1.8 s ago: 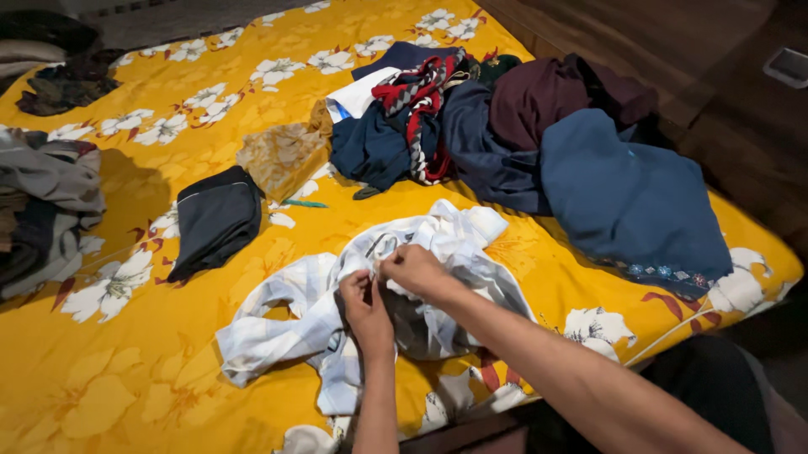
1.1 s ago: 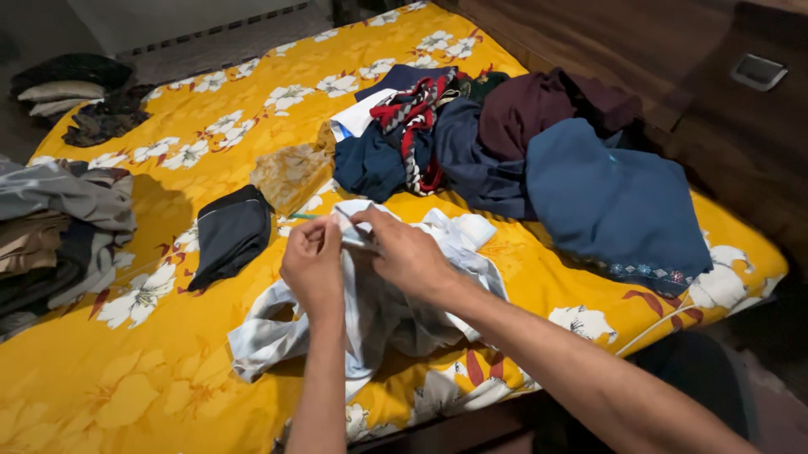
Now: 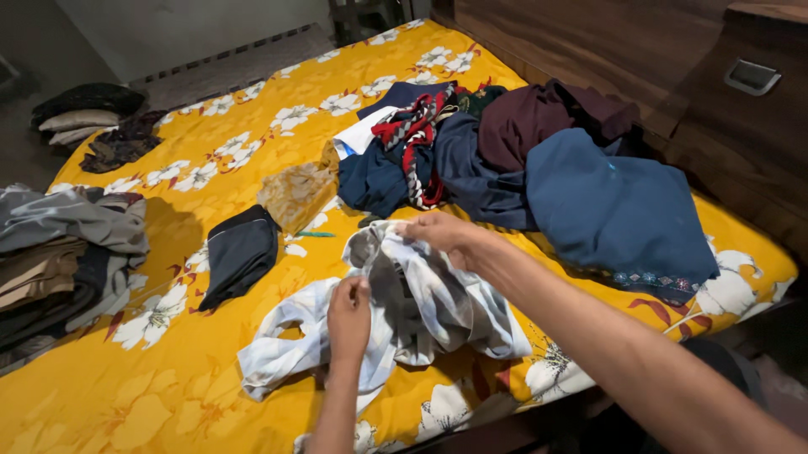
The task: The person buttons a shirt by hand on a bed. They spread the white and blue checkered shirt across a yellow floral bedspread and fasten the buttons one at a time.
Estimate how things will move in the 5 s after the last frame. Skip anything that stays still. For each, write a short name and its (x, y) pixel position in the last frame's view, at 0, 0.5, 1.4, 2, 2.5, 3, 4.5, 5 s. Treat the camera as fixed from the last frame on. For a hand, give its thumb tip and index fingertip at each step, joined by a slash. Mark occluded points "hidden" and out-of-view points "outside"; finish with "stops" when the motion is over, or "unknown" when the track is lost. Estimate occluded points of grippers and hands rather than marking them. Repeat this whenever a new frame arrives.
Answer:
white and blue checkered shirt: (391, 300) (377, 261) (386, 308) stops
left hand: (364, 284)/(362, 280) (307, 225)/(306, 209) (372, 270)/(379, 274) (386, 280)/(368, 253) (379, 279)/(373, 268) (381, 285)/(378, 275) (380, 275)/(373, 267) (371, 274)/(369, 270)
right hand: (399, 231)/(399, 239) (399, 166)/(408, 163) (420, 241)/(425, 253) (398, 264)/(396, 268) (395, 261)/(391, 264) (388, 269)/(382, 273) (391, 271)/(383, 271) (386, 277)/(382, 264)

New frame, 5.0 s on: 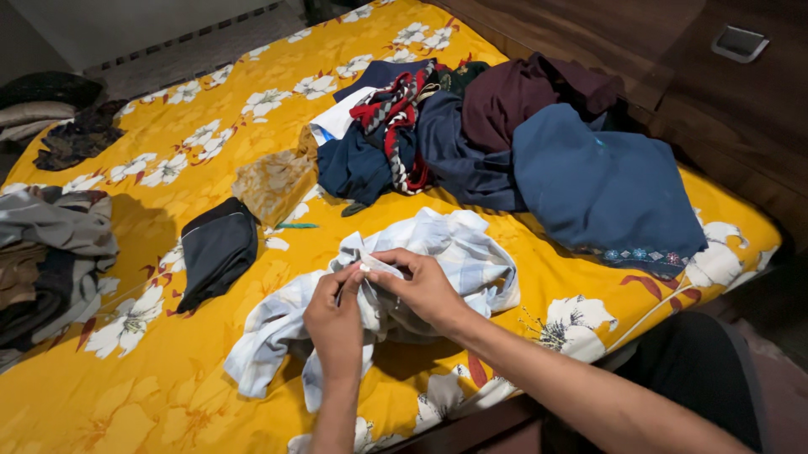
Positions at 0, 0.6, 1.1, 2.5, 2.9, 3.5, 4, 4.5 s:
white and blue checkered shirt: (379, 303) (380, 306) (378, 305) (375, 292) (328, 235) (368, 318) (369, 326) (369, 328)
left hand: (359, 274)/(356, 269) (366, 278)/(355, 252) (370, 272)/(360, 266) (348, 283)/(332, 274) (171, 146)/(189, 138) (350, 285)/(347, 273) (368, 280)/(363, 270) (367, 285)/(357, 270)
right hand: (375, 276)/(370, 262) (380, 281)/(371, 265) (388, 272)/(374, 263) (376, 212)/(366, 216) (370, 113)/(373, 117) (396, 242)/(396, 240) (379, 264)/(375, 266) (379, 277)/(373, 278)

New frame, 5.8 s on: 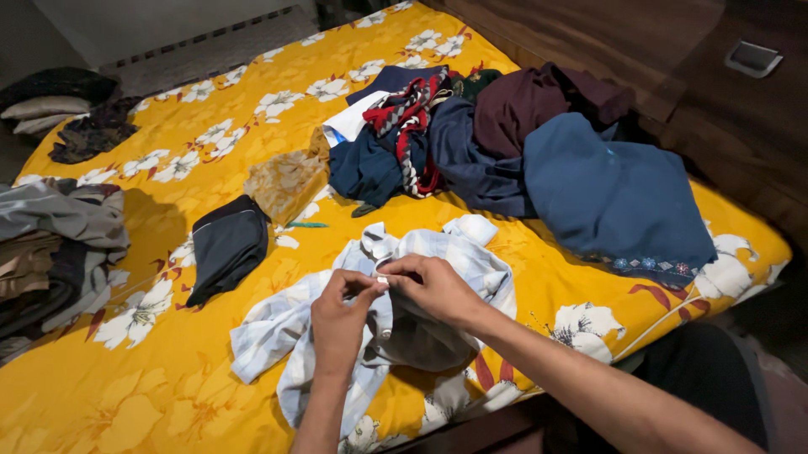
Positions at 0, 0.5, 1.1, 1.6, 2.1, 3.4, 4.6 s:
left hand: (382, 285)/(369, 283) (381, 286)/(371, 284) (383, 296)/(370, 270) (391, 300)/(390, 268) (390, 280)/(380, 270) (363, 294)/(352, 286) (368, 269)/(365, 261)
right hand: (391, 280)/(383, 272) (393, 277)/(387, 269) (395, 291)/(388, 283) (404, 296)/(396, 287) (399, 275)/(393, 271) (398, 255)/(384, 256) (398, 235)/(401, 244)

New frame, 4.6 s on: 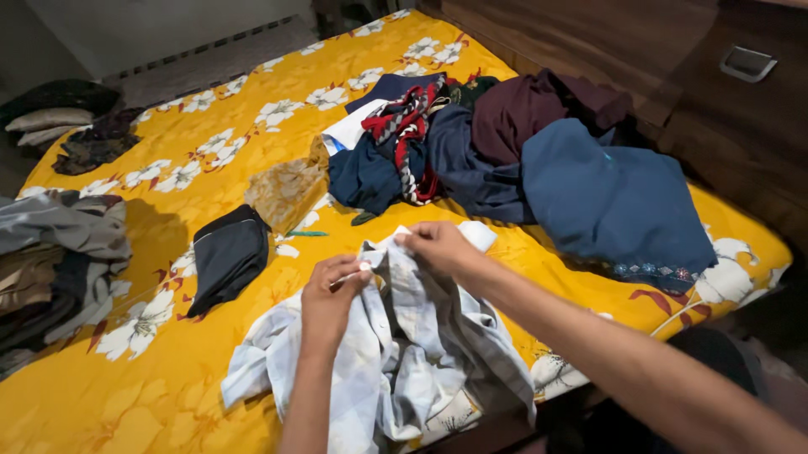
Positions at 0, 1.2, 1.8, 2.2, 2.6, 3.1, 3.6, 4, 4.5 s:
left hand: (366, 275)/(363, 267) (378, 277)/(372, 274) (375, 279)/(371, 275) (373, 277)/(374, 274) (371, 279)/(378, 280) (374, 281)/(354, 256) (378, 277)/(374, 264) (374, 270)/(363, 267) (363, 265)/(350, 247)
right hand: (396, 241)/(400, 250) (375, 261)/(377, 254) (383, 271)/(378, 260) (385, 278)/(379, 262) (385, 280)/(382, 264) (387, 283)/(382, 269) (387, 276)/(384, 265) (386, 262)/(384, 253) (393, 271)/(391, 261)

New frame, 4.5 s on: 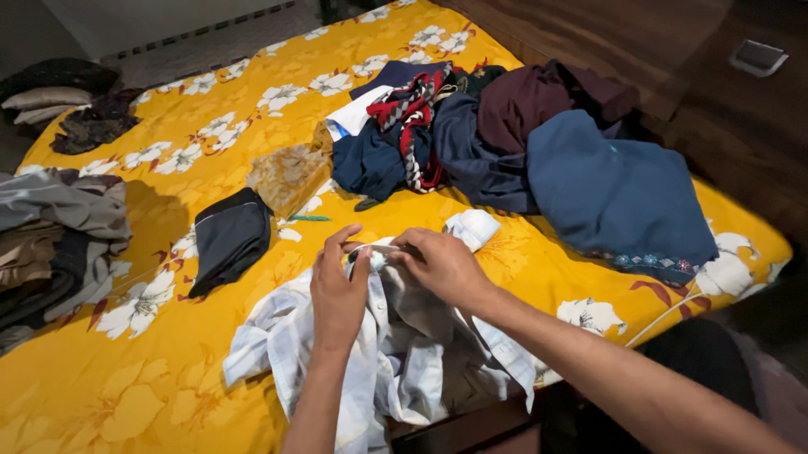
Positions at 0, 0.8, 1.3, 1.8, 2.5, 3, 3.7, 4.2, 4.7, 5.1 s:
white and blue checkered shirt: (384, 333) (382, 335) (364, 247) (368, 300) (373, 294) stops
left hand: (367, 250)/(353, 232) (345, 292)/(339, 296) (179, 137)/(216, 138) (337, 245)/(346, 239) (386, 268)/(379, 265) (386, 271)/(373, 277) (377, 273)/(390, 282) (381, 279)/(361, 262) (386, 278)/(381, 276) (393, 277)/(386, 262)
right hand: (396, 257)/(394, 248) (424, 254)/(440, 261) (385, 114)/(386, 119) (399, 238)/(407, 246) (392, 267)/(393, 255) (398, 280)/(395, 285) (390, 282)/(386, 270) (393, 285)/(389, 273) (397, 279)/(390, 272) (404, 272)/(401, 268)

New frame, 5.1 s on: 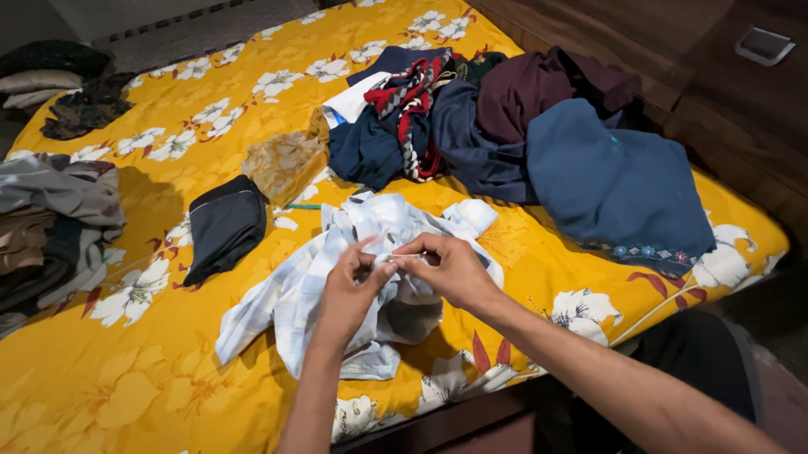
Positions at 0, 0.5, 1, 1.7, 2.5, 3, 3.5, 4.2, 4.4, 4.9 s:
white and blue checkered shirt: (369, 282) (370, 278) (367, 282) (370, 290) (366, 288) (366, 285) (350, 258) (364, 328) stops
left hand: (391, 267)/(384, 251) (388, 264)/(380, 254) (368, 276)/(350, 268) (334, 300)/(336, 279) (319, 300)/(307, 289) (254, 237)/(256, 225) (267, 147)/(270, 141) (372, 266)/(380, 265) (374, 269)/(382, 269) (374, 274)/(366, 259)
right hand: (402, 262)/(399, 257) (402, 260)/(404, 251) (402, 229)/(409, 244) (403, 191)/(418, 204) (412, 215)/(420, 220) (431, 249)/(419, 253) (371, 144)/(381, 156) (388, 262)/(382, 252) (388, 273)/(379, 254) (389, 276)/(386, 258)

